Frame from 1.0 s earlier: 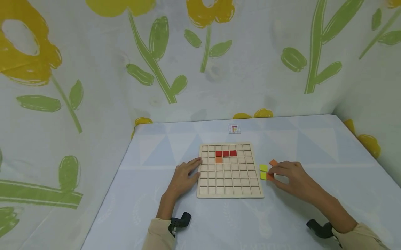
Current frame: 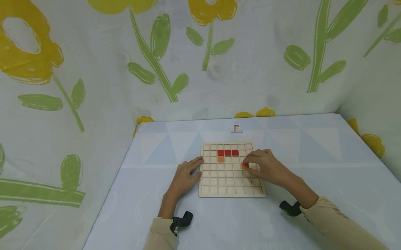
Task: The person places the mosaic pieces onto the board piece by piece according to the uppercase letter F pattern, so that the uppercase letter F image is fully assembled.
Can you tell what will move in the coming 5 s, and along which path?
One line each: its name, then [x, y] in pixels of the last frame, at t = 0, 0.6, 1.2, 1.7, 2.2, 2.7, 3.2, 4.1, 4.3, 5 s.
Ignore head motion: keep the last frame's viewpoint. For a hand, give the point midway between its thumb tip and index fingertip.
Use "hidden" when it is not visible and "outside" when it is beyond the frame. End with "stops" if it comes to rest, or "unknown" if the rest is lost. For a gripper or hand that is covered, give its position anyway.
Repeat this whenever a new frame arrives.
orange square tile: [244, 167] [230, 165] [223, 166] stops
right hand: [244, 169] [229, 168] [221, 169] [220, 170] [221, 170] [231, 168] [252, 157] [276, 156] [279, 159] [275, 164]

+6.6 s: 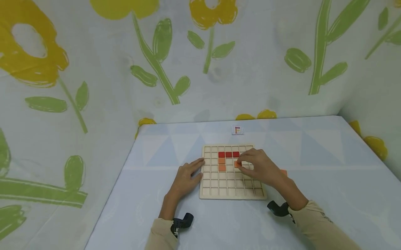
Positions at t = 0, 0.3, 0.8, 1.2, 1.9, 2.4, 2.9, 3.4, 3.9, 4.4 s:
orange square tile: [237, 164] [231, 167] [224, 172] stops
right hand: [237, 168] [230, 171] [222, 175] [221, 176] [225, 177] [245, 171] [265, 169] [279, 171] [284, 174] [283, 175]

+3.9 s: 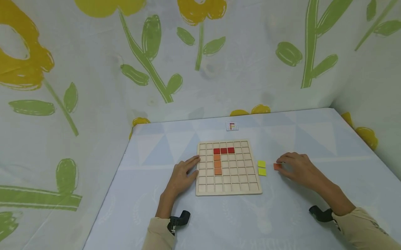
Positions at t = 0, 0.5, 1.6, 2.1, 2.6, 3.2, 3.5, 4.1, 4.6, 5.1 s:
orange square tile: [277, 167] [276, 167] [261, 165] [249, 169] [236, 172] [226, 175] [222, 176] [218, 179] stops
right hand: [278, 168] [277, 169] [261, 170] [250, 172] [236, 176] [225, 180] [221, 180] [218, 182] [223, 179] [247, 171]

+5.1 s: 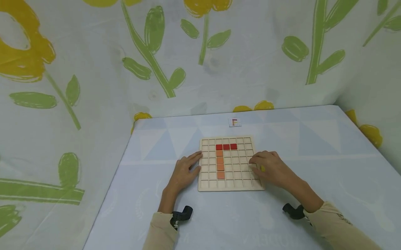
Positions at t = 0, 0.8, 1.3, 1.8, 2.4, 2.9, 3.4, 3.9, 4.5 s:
yellow square tile: [263, 169] [264, 169] [265, 167] [256, 162] [247, 159] [241, 159] [234, 159] [228, 160] [227, 161]
right hand: [250, 168] [264, 172] [266, 169] [257, 163] [247, 160] [240, 161] [233, 161] [228, 162] [226, 162]

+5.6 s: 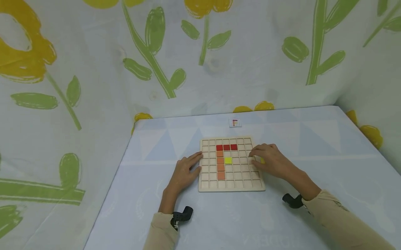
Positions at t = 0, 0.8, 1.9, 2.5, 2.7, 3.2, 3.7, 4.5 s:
yellow square tile: [263, 161] [264, 161] [264, 160] [258, 158] [257, 158] [255, 158] [252, 158] [247, 159]
right hand: [251, 161] [264, 163] [264, 162] [258, 161] [257, 160] [255, 160] [251, 160] [247, 161]

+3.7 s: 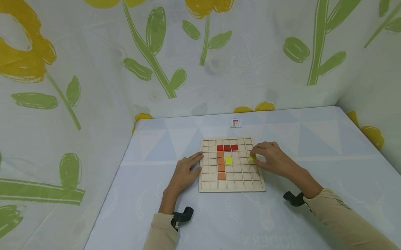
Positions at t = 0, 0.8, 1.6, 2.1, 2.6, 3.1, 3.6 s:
yellow square tile: [252, 158] [247, 159] [243, 160] [241, 160] [239, 160] [236, 160] [234, 160]
right hand: [252, 161] [247, 162] [244, 162] [241, 162] [239, 163] [235, 163] [235, 163]

